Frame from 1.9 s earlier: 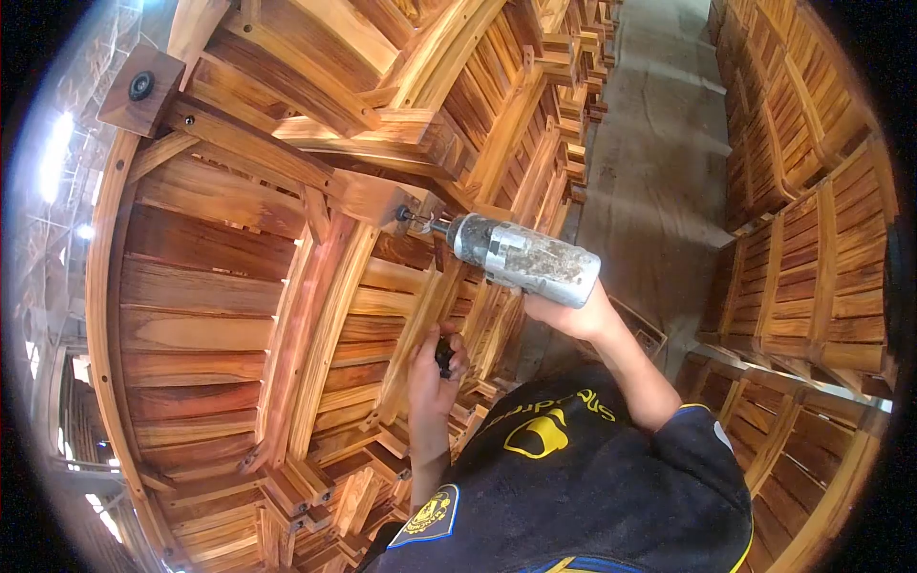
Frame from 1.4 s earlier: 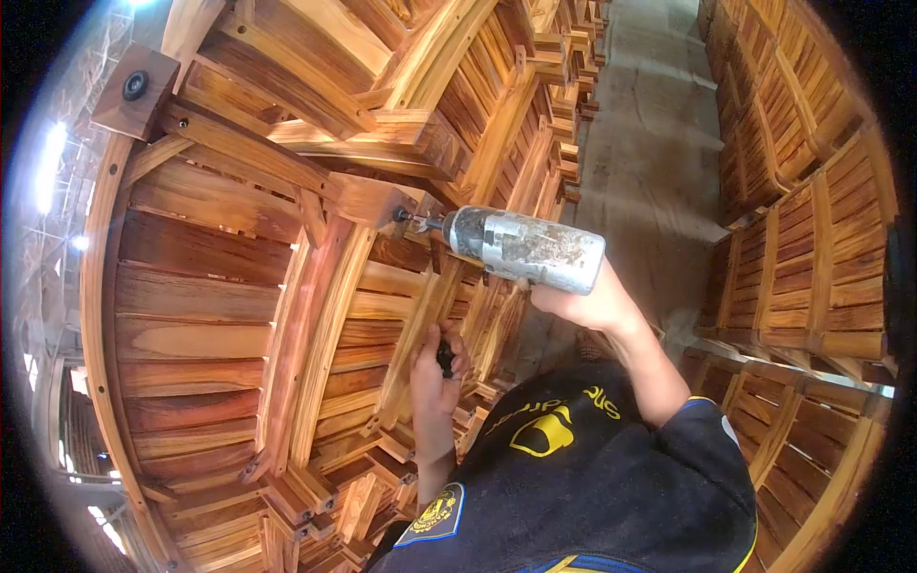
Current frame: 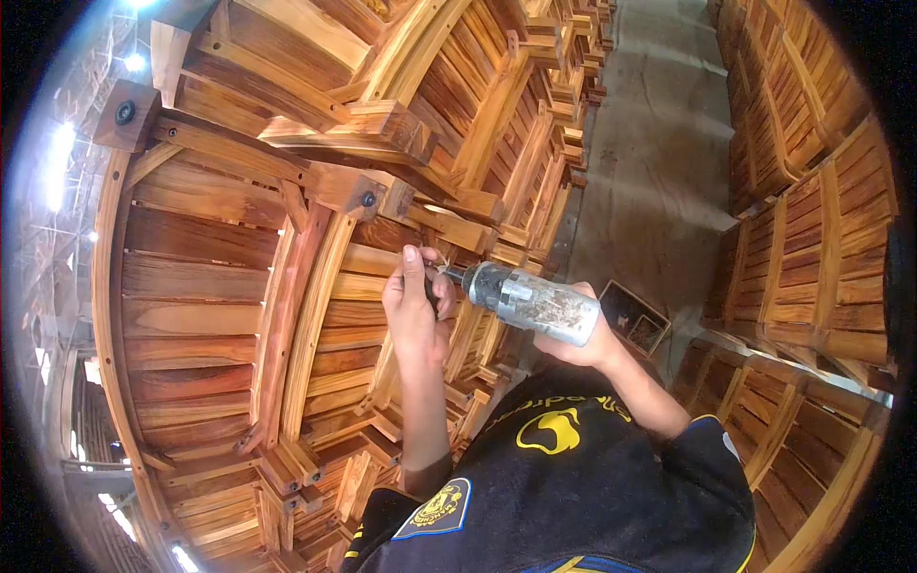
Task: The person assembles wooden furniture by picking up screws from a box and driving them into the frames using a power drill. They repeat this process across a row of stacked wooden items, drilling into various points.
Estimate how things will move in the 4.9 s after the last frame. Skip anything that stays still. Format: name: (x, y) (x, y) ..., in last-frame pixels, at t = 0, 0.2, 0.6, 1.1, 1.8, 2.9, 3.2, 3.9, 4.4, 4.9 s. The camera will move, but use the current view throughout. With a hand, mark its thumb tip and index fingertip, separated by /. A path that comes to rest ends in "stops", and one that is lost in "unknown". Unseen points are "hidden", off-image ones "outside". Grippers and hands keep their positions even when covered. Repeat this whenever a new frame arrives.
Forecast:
silver power drill: (533, 302) (539, 299) (551, 296) (544, 302) (533, 312) (523, 254) (514, 243) (514, 243) (513, 239) (512, 235)
handful of black plastic foot pads: (431, 297) (442, 302) (440, 314) (423, 309) (411, 317) (428, 252) (425, 251) (391, 270) (392, 265) (395, 261)
round black foot pad with screw: hidden hidden hidden hidden (408, 288) (415, 210) (407, 205) stops
left hand: (408, 249)/(436, 256) (418, 258)/(442, 249) (419, 286)/(439, 279) (406, 281)/(422, 272) (383, 284)/(410, 280) (408, 208)/(430, 192) (406, 204)/(422, 188) (375, 237)/(369, 240) (381, 229)/(374, 240) (385, 226)/(378, 238)
right hand: (539, 334)/(532, 317) (542, 327)/(536, 310) (548, 329)/(543, 314) (545, 334)/(538, 319) (539, 344)/(533, 330) (528, 288)/(520, 260) (519, 279)/(510, 251) (518, 277)/(514, 257) (519, 275)/(515, 255) (521, 270)/(513, 249)

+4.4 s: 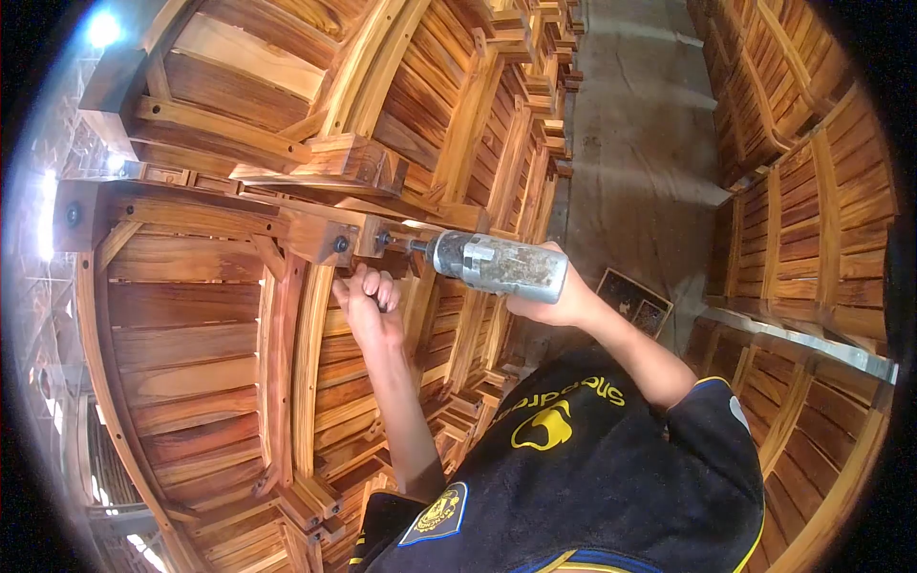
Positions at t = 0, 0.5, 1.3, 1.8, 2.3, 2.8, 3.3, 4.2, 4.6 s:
silver power drill: (499, 265) (496, 263) (489, 263) (485, 264) (485, 263) (514, 303) (535, 322) (576, 312) (578, 315)
handful of black plastic foot pads: (378, 301) (381, 296) (380, 299) (378, 300) (425, 348) (426, 344) (428, 341) (478, 327) (469, 319)
left hand: (362, 266)/(357, 277) (366, 262)/(360, 275) (365, 265)/(351, 278) (365, 266)/(351, 280) (419, 325)/(425, 307) (417, 318)/(427, 302) (403, 294)/(422, 301) (469, 296)/(483, 285) (456, 292)/(476, 287)
right hand: (509, 303)/(502, 282) (509, 299)/(499, 277) (500, 299)/(495, 279) (495, 301)/(492, 283) (495, 300)/(490, 282) (526, 332)/(514, 317) (547, 353)/(531, 338) (575, 342)/(565, 329) (577, 347)/(568, 333)

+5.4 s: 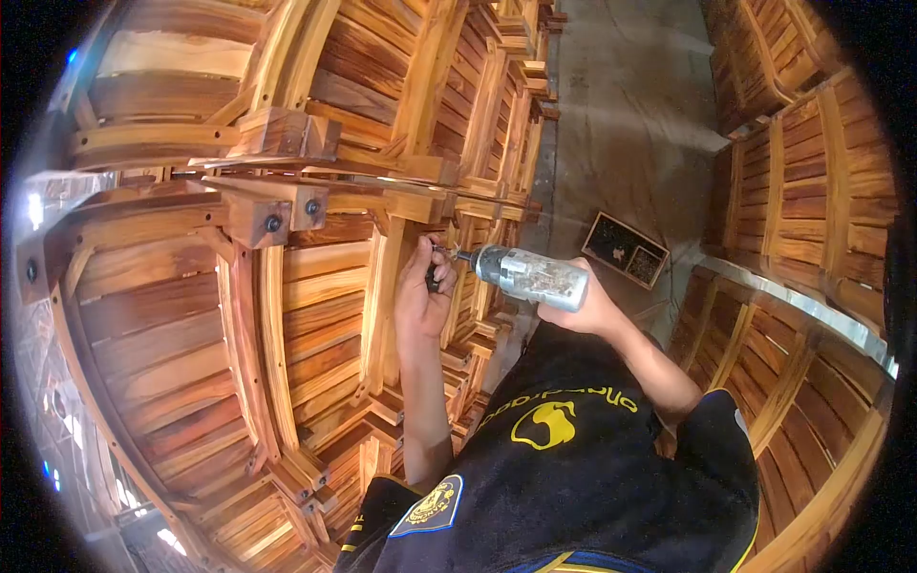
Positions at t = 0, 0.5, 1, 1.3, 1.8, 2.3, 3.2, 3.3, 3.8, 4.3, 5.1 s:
silver power drill: (532, 276) (526, 252) (515, 238) (516, 239) (515, 238) (509, 230) (506, 227) (506, 227) (504, 227) (506, 225) (547, 265)
handful of black plastic foot pads: (433, 276) (461, 255) (455, 247) (454, 247) (449, 260) hidden hidden hidden hidden hidden (453, 271)
round black foot pad with screw: (433, 248) (454, 227) (441, 217) (441, 218) (447, 214) (441, 210) (440, 208) stops
left hand: (421, 239)/(435, 239) (456, 223)/(466, 219) (452, 217)/(456, 208) (453, 217)/(456, 210) (449, 228)/(452, 221) (384, 229)/(375, 215) (383, 229)/(381, 214) (382, 230)/(381, 214) (383, 229)/(383, 213) (383, 226)/(382, 213) (449, 244)/(459, 239)
right hand: (540, 311)/(533, 286) (534, 277)/(526, 261) (520, 264)/(511, 239) (519, 265)/(511, 237) (517, 264)/(508, 236) (511, 255)/(505, 236) (511, 253)/(503, 233) (510, 253)/(502, 232) (507, 252)/(499, 229) (509, 248)/(504, 230) (552, 292)/(537, 267)

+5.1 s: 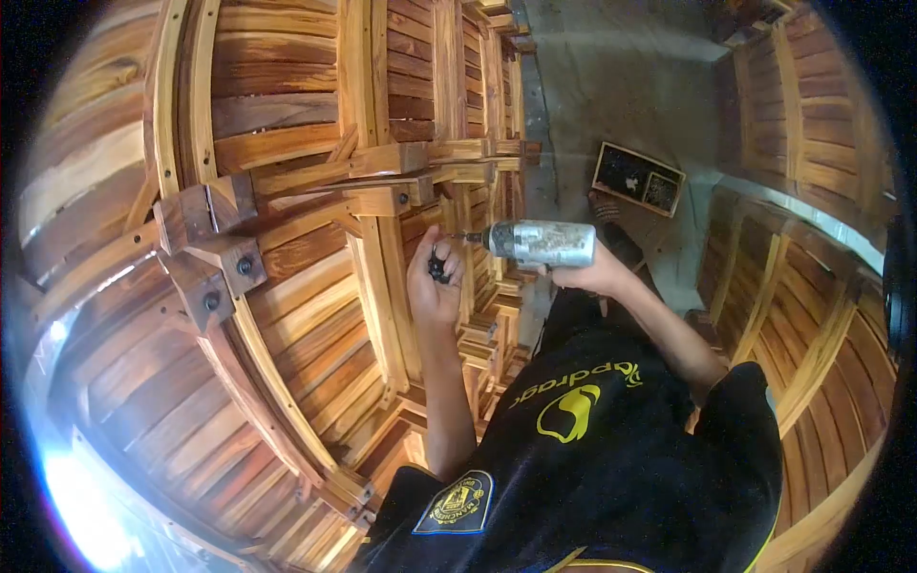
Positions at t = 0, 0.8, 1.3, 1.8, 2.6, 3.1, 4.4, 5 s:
silver power drill: (542, 242) (587, 237) (598, 251) (593, 246) (589, 233) (589, 248) (580, 258) (544, 224)
handful of black plastic foot pads: (437, 268) (496, 255) (485, 251) (480, 246) (476, 253) (450, 247) (460, 274) (457, 241)
round black foot pad with screw: hidden hidden hidden hidden hidden hidden (459, 242) (460, 211)
left hand: (426, 239)/(436, 231) (492, 229)/(506, 235) (477, 215)/(500, 212) (472, 209)/(491, 214) (454, 209)/(479, 201) (438, 219)/(452, 203) (440, 229)/(464, 232) (446, 200)/(465, 203)
right hand: (552, 275)/(531, 247) (596, 275)/(580, 250) (612, 286)/(598, 269) (609, 284)/(591, 263) (594, 274)/(578, 248) (599, 284)/(583, 267) (592, 292)/(579, 275) (558, 252)/(543, 232)

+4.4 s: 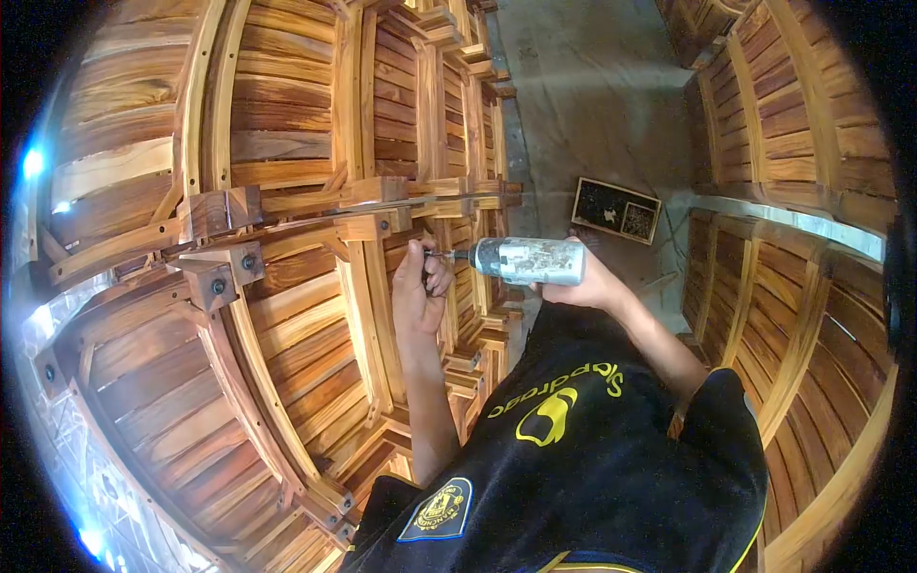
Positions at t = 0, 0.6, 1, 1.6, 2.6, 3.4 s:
silver power drill: (529, 261) (503, 241) (482, 220) stops
handful of black plastic foot pads: (427, 281) (429, 259) (419, 245) (421, 244) hidden hidden
round black foot pad with screw: (426, 254) (432, 234) (415, 214) stops
left hand: (410, 243)/(431, 245) (420, 224)/(436, 227) (409, 216)/(419, 207) (412, 217)/(417, 209) (364, 247)/(352, 220) (377, 247)/(365, 220)
right hand: (542, 290)/(529, 276) (516, 264)/(503, 248) (488, 243)/(478, 224) (485, 243)/(478, 224) (487, 243)/(480, 230) (482, 241)/(473, 225)

